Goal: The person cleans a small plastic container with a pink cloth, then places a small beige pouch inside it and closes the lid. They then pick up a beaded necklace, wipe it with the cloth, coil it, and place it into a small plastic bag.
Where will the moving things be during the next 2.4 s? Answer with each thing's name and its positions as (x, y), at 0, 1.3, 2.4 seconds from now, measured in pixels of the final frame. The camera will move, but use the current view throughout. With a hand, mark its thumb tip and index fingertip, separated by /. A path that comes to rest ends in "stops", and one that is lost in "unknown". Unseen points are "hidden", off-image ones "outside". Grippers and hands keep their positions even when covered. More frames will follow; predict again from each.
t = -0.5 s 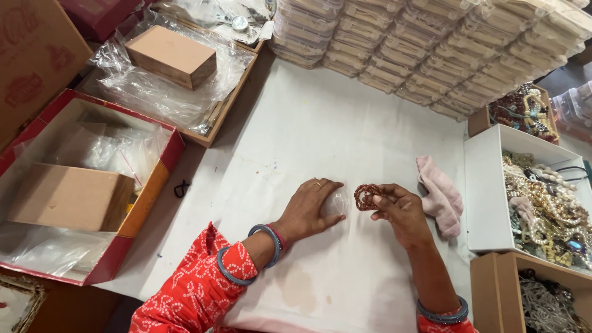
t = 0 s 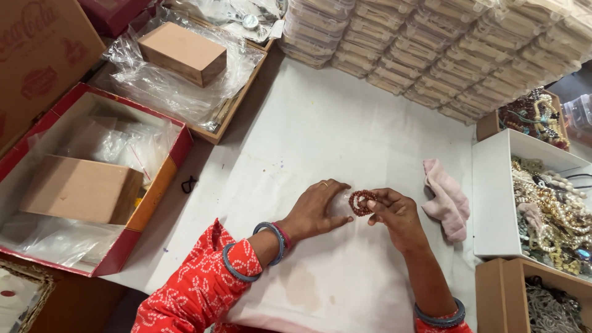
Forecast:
reddish-brown beaded necklace: (362, 203) (358, 202) (349, 200)
right hand: (372, 202)/(369, 194) (361, 213)/(365, 193) (356, 214)/(347, 204)

